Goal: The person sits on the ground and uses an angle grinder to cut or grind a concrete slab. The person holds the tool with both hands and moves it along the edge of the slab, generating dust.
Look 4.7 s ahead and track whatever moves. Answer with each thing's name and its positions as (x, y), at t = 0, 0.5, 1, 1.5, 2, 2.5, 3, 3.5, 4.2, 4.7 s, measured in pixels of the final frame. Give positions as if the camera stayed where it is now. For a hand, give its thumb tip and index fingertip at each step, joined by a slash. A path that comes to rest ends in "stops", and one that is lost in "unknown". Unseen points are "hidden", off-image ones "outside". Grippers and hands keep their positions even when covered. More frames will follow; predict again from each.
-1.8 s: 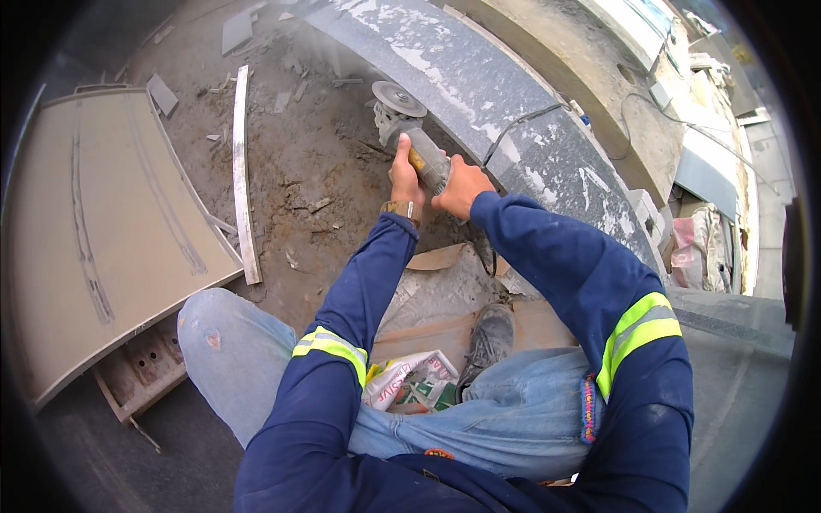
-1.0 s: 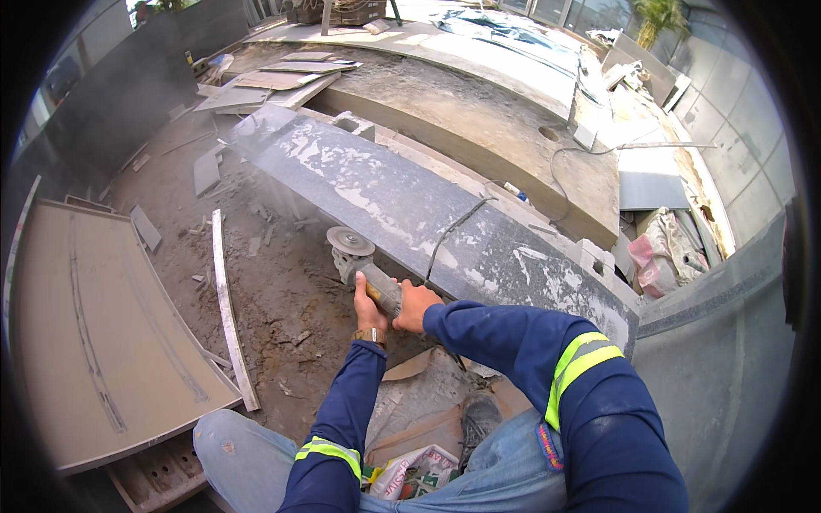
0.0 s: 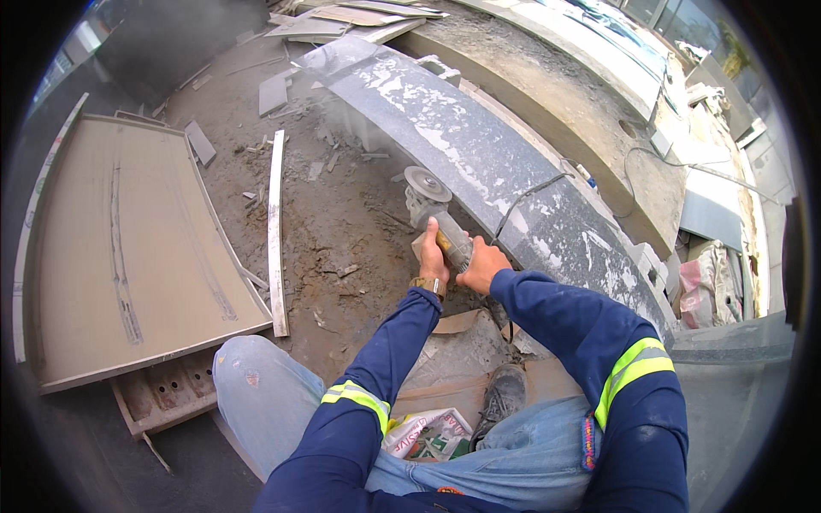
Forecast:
grey and yellow angle grinder: (441, 224) (438, 221) (435, 211) (432, 206) (433, 209) (439, 218) (441, 220) (441, 221) (446, 226) (443, 220)
left hand: (427, 218)/(450, 222) (425, 213)/(448, 217) (422, 208)/(446, 211) (420, 201)/(444, 204) (420, 202)/(444, 206) (425, 212)/(450, 215) stops
right hand: (459, 280)/(477, 249) (457, 275)/(475, 241) (454, 269)/(472, 239) (450, 261)/(469, 233) (450, 262)/(471, 235) (459, 273)/(477, 245) (461, 278)/(479, 248) (462, 278)/(479, 248) (465, 284)/(485, 255) (462, 278)/(480, 249)

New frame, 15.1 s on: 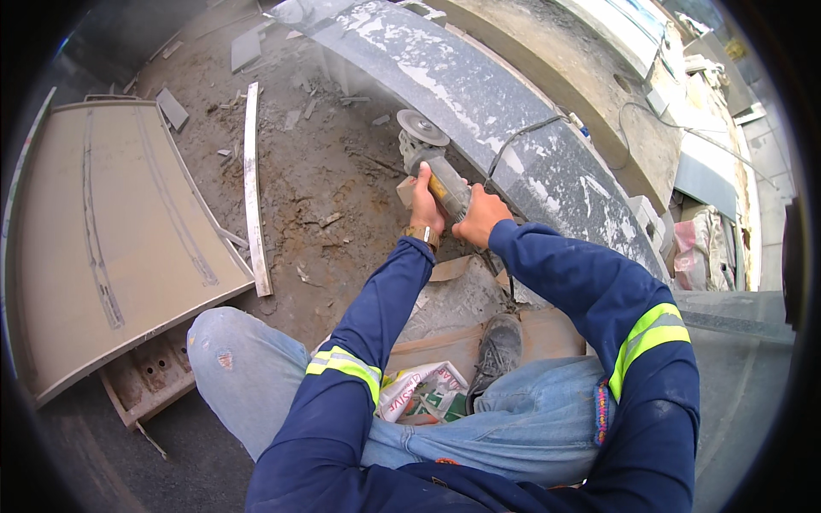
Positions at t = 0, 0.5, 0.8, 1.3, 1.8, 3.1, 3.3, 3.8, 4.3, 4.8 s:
grey and yellow angle grinder: (436, 168) (432, 162) (430, 159) (436, 165) (440, 171) (435, 164) (435, 164) (403, 148) (399, 173) (384, 181)
left hand: (419, 162)/(448, 166) (416, 157)/(445, 160) (415, 153)/(442, 157) (419, 160)/(447, 163) (423, 167)/(452, 170) (417, 159)/(445, 163) (417, 158)/(445, 161) (389, 142)/(414, 145) (385, 160)/(409, 170) (373, 166)/(392, 171)
right hand: (457, 229)/(478, 199) (453, 224)/(475, 192) (451, 219)/(472, 188) (457, 227)/(478, 196) (461, 234)/(482, 203) (456, 226)/(477, 197) (455, 224)/(475, 194) (434, 212)/(451, 179) (427, 232)/(439, 204) (414, 235)/(421, 203)

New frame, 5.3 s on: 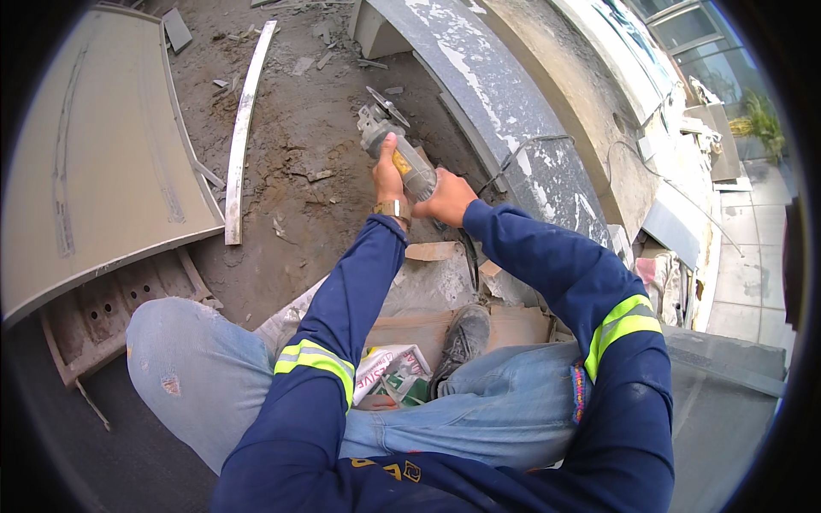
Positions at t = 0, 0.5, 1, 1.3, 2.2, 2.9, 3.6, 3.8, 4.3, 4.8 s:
grey and yellow angle grinder: (398, 151) (388, 145) (378, 28) (429, 86) (420, 92) (441, 100) (435, 110) (426, 103) (433, 96) (448, 96)
small cement-stained bucket: hidden hidden (555, 482) (456, 458) hidden hidden hidden hidden hidden hidden
left hand: (388, 134)/(405, 142) (384, 130)/(398, 138) outside/(398, 13) (441, 48)/(452, 72) (425, 55)/(437, 76) (450, 66)/(457, 83) (445, 82)/(451, 98) (436, 75)/(440, 85) (439, 66)/(448, 79) (444, 59)/(462, 82)
right hand: (416, 212)/(435, 187) (411, 201)/(429, 174) (651, 326)/(656, 321) (481, 481)/(494, 489) (409, 482)/(402, 478) (374, 483)/(369, 478) (362, 484)/(358, 479) (363, 484)/(360, 479) (360, 488)/(357, 483) (368, 509)/(365, 507)

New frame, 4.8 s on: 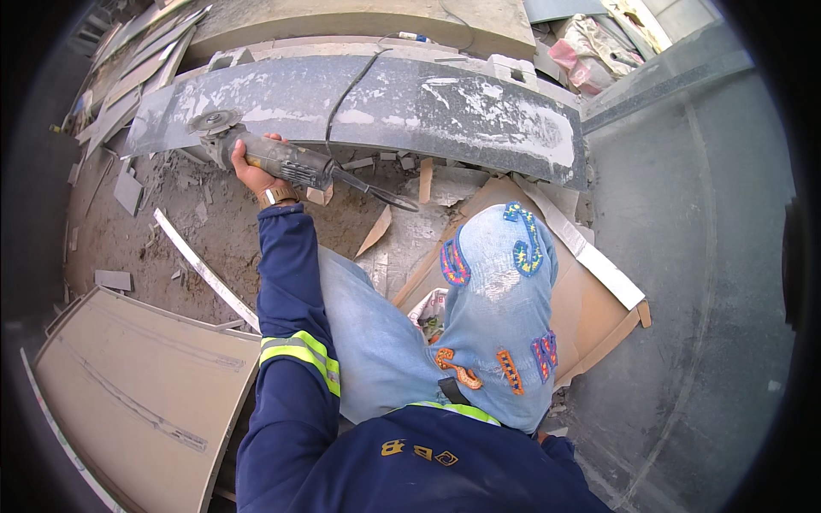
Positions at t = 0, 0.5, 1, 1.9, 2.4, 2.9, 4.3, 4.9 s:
grey and yellow angle grinder: (263, 154) (233, 197) (211, 250) (280, 201) (282, 177) (315, 208) (314, 174) (324, 171)
black power cord: (337, 105) (337, 105) (326, 122) (470, 90) (412, 109) stops
left hand: (234, 145)/(260, 136) (205, 186)/(229, 173) (180, 246)/(197, 231) (242, 204)/(263, 192) (260, 179)/(275, 164) (290, 216)/(313, 199) (293, 189)/(318, 166) (301, 191)/(324, 163)
right hand: (528, 424)/(526, 425) (386, 120)/(370, 99) (358, 131)/(320, 118) (506, 53)/(493, 45) (344, 197)/(322, 175) (373, 218)/(349, 190) (369, 197)/(355, 159) (369, 191)/(366, 157)

